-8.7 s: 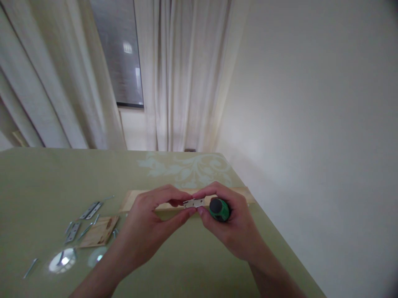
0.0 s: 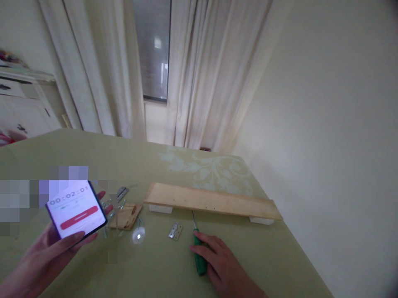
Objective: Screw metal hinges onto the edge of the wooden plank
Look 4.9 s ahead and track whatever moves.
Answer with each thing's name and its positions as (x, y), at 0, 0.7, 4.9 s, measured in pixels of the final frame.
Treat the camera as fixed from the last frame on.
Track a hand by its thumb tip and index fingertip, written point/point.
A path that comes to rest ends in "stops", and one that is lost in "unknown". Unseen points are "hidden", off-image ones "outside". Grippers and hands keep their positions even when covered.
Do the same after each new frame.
right hand: (214, 267)/(191, 250) (214, 267)/(191, 250) (206, 267)/(190, 249)

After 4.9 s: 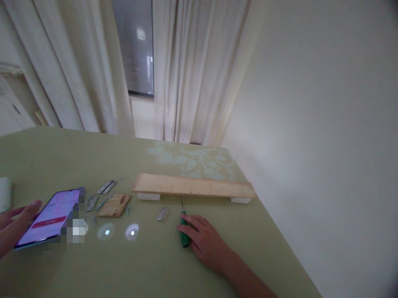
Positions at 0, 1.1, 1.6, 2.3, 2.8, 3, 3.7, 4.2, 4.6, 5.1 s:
green-handled screwdriver: (184, 223) (184, 223) (190, 227) (218, 214) (252, 169) (229, 171) (221, 186) (221, 190) (205, 183) (225, 167)
small metal hinge: (163, 214) (163, 214) (163, 214) (172, 239) (185, 217) (195, 184) (204, 177) (199, 175) (194, 187) (195, 191)
right hand: (191, 241)/(177, 228) (195, 249)/(179, 232) (193, 252)/(182, 238) (212, 219)/(211, 208) (244, 168)/(239, 157) (215, 170)/(216, 167) (208, 183)/(208, 181) (204, 186)/(200, 175) (195, 188)/(200, 192) (211, 167)/(213, 170)

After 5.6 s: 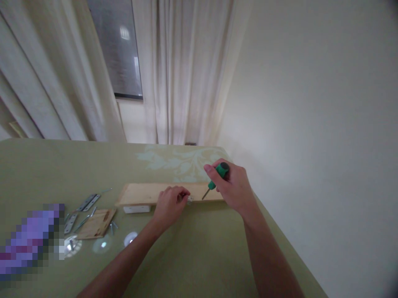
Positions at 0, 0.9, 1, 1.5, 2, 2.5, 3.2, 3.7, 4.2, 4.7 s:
green-handled screwdriver: (216, 178) (202, 181) stops
left hand: (186, 196)/(189, 196) (186, 196)/(188, 197) (185, 196)/(188, 199) (186, 201)/(189, 204) (184, 201)/(187, 203) (184, 201)/(187, 202) (184, 201)/(187, 201) (185, 201)/(185, 202) (186, 201)/(186, 202) (145, 186)/(143, 190)
right hand: (205, 165)/(212, 178) (192, 173)/(200, 180) (191, 173)/(200, 181) (192, 173)/(200, 181) (193, 172)/(201, 178) (194, 171)/(203, 179) (193, 172)/(201, 179) (194, 171)/(198, 163) (194, 172)/(197, 168) (196, 172)/(199, 169)

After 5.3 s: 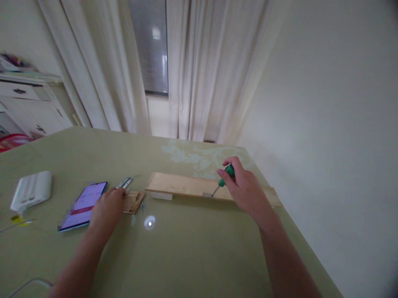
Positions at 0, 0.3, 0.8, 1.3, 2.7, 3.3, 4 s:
left hand: (119, 195)/(124, 199) (116, 190)/(120, 190) (212, 182)/(211, 183) (204, 189)/(206, 190) (208, 193)/(207, 194) stops

